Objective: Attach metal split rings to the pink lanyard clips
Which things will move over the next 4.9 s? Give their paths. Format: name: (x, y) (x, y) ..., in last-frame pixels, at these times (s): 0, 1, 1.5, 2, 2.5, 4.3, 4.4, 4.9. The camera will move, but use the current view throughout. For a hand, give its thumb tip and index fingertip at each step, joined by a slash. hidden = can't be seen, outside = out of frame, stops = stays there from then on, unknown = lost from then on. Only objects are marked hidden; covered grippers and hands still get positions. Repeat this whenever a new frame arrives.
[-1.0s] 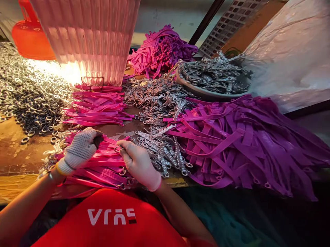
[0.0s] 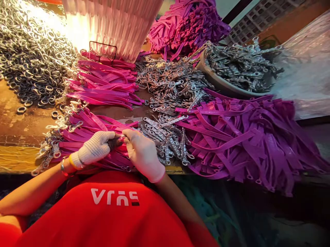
handful of metal rings: hidden (106, 146) (117, 146) (114, 155) (115, 156) hidden hidden hidden
pink strap: hidden hidden hidden hidden hidden (95, 96) (93, 97) (93, 110)
metal lanyard clip: hidden (148, 117) (146, 120) (127, 143) (132, 145) (135, 132) (137, 130) (129, 135)
left hand: (121, 142)/(120, 146) (120, 131)/(124, 129) (127, 131)/(124, 136) (130, 142)/(127, 146) (133, 139)/(125, 149) (122, 103)/(124, 103) (121, 108)/(122, 109) (122, 135)/(116, 145)
right hand: (125, 141)/(122, 132) (148, 123)/(148, 124) (146, 119)/(143, 117) (129, 142)/(123, 140) (133, 143)/(126, 136) (137, 138)/(133, 128) (139, 137)/(135, 126) (125, 139)/(120, 133)

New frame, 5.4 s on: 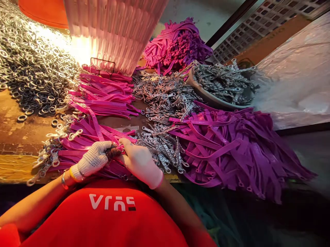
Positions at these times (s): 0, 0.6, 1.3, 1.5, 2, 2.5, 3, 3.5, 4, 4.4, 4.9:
handful of metal rings: hidden hidden hidden (94, 147) (100, 155) (107, 162) (107, 164) (110, 163) hidden hidden hidden
pink strap: (94, 119) (95, 121) (98, 148) (112, 149) hidden hidden hidden hidden hidden hidden hidden
pink strap: hidden hidden hidden hidden hidden hidden hidden hidden (92, 108) (94, 109) (96, 116)
metal lanyard clip: (121, 148) (121, 153) (144, 152) hidden hidden hidden hidden hidden hidden hidden hidden
metal lanyard clip: hidden hidden hidden (151, 130) (141, 135) (124, 144) (120, 149) (124, 148) (132, 142) (135, 139) (125, 141)
right hand: (121, 154)/(120, 142) (123, 154)/(120, 149) (142, 150)/(143, 145) (156, 134)/(154, 132) (117, 152)/(110, 150) (124, 145)/(122, 140) (125, 151)/(118, 146) (124, 151)/(122, 151) (135, 146)/(131, 146) (137, 143)/(133, 137) (127, 144)/(122, 139)

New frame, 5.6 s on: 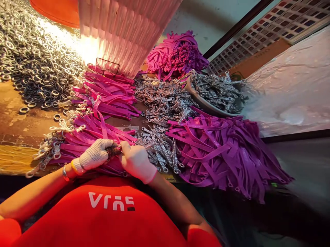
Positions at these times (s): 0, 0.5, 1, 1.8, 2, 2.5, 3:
handful of metal rings: hidden hidden (101, 143) (102, 165) hidden hidden hidden
pink strap: (102, 120) (106, 141) (118, 141) hidden hidden hidden hidden
metal lanyard clip: (120, 148) (138, 149) hidden hidden hidden hidden hidden
metal lanyard clip: hidden hidden hidden (117, 151) (120, 152) (135, 138) (135, 136)
right hand: (121, 151)/(122, 148) (131, 152)/(135, 146) (154, 121)/(153, 121) (116, 150)/(110, 149) (120, 152)/(122, 157) (133, 142)/(130, 147) (137, 139)/(134, 132)

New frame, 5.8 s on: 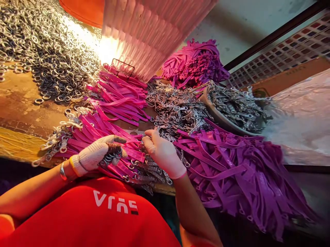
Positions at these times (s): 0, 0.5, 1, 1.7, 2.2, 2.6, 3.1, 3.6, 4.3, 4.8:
handful of metal rings: (111, 157) (110, 170) (110, 162) (108, 158) (115, 154) (106, 155) (110, 156) (108, 164) hidden hidden
metal lanyard clip: (144, 135) (122, 158) (123, 151) (126, 148) (131, 149) (132, 146) (133, 143) (123, 155) (144, 142) (164, 138)
left hand: (123, 145)/(125, 142) (128, 159)/(130, 159) (126, 151)/(126, 154) (123, 145)/(125, 146) (121, 152)/(128, 143) (118, 141)/(125, 143) (124, 144)/(115, 155) (128, 153)/(119, 159) (140, 136)/(137, 141) (137, 125)/(135, 125)
right hand: (146, 138)/(145, 134) (124, 161)/(114, 150) (123, 155)/(118, 143) (129, 151)/(125, 142) (132, 150)/(129, 143) (131, 144)/(132, 139) (134, 144)/(129, 137) (127, 154)/(118, 150) (143, 148)/(140, 144) (165, 142)/(163, 135)

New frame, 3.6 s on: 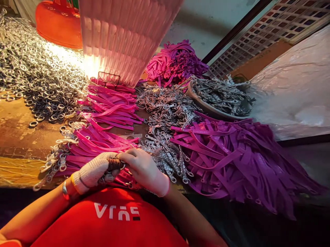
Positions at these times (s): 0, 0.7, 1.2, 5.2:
metal lanyard clip: (122, 163) (140, 147) (157, 140) hidden
left hand: (125, 162)/(119, 168) (135, 142)/(134, 147) (132, 131)/(131, 131) (124, 161)/(124, 163)
right hand: (126, 162)/(117, 159) (140, 153)/(136, 150) (159, 144)/(156, 137) (126, 163)/(118, 155)

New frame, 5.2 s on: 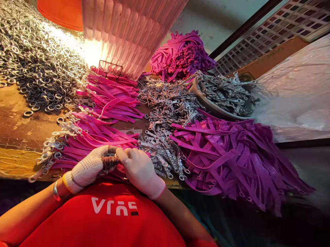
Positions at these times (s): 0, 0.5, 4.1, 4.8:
pink strap: (111, 104) (111, 104) (110, 116) (112, 119)
metal lanyard clip: (118, 157) (124, 154) hidden hidden
left hand: (123, 157)/(123, 158) (119, 155)/(116, 157) (121, 150)/(122, 152) (115, 153)/(121, 151)
right hand: (124, 158)/(117, 149) (127, 156)/(122, 149) (121, 152)/(123, 149) (127, 150)/(127, 150)

